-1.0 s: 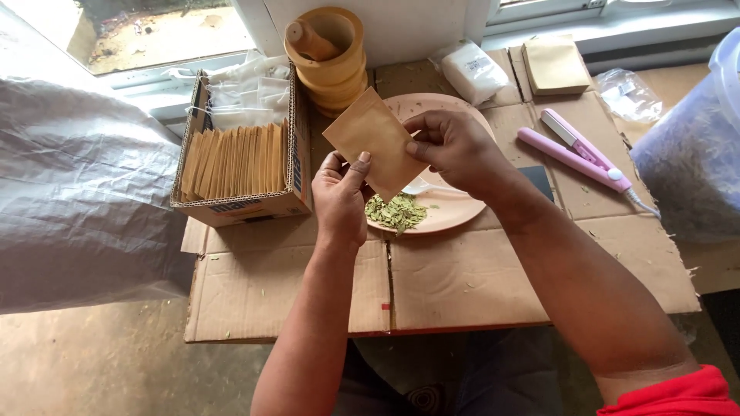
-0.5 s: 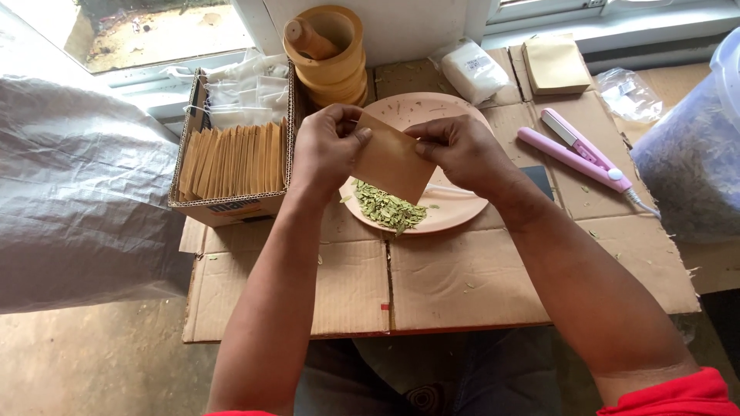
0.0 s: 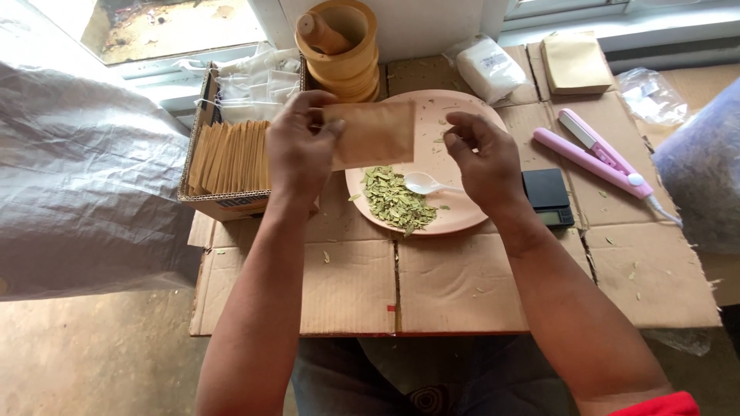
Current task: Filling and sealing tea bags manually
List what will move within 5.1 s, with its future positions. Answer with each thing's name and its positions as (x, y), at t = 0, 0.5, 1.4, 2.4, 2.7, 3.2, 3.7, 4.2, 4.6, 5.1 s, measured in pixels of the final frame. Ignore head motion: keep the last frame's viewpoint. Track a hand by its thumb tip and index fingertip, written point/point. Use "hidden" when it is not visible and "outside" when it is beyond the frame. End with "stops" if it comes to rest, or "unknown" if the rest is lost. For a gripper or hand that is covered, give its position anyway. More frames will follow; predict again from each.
brown paper sachet: (370, 134) (275, 111) (238, 134) (258, 143) (264, 147) (267, 146) (272, 146) hidden hidden hidden
left hand: (342, 124)/(338, 96) (246, 124)/(229, 108) (218, 149)/(205, 140) (255, 169)/(244, 152) (263, 129)/(250, 114) (259, 143)/(257, 120) (265, 137)/(263, 128) (265, 146)/(268, 138) stops
right hand: (449, 136)/(449, 115) (454, 140)/(451, 127) (448, 145)/(446, 135) stops

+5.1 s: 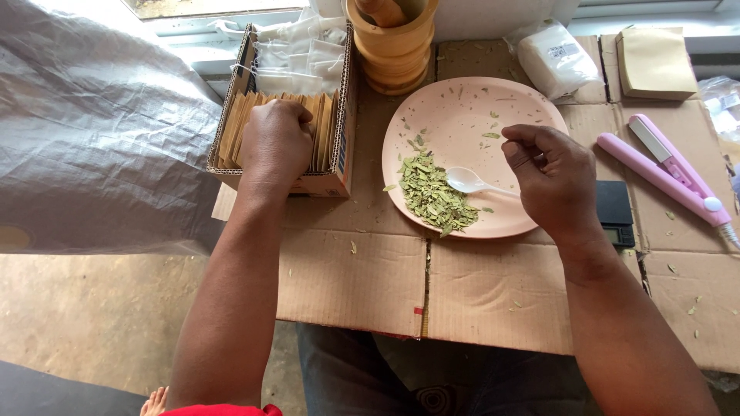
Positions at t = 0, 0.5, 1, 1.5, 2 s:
left hand: (307, 124)/(309, 117) (320, 105)/(315, 97) (463, 150)/(464, 134) (458, 158)/(462, 146) (458, 160)/(459, 148)
right hand: (510, 140)/(508, 132) (508, 139)/(507, 130) (495, 149)/(495, 137) (488, 147)/(490, 139) (491, 154)/(487, 140)

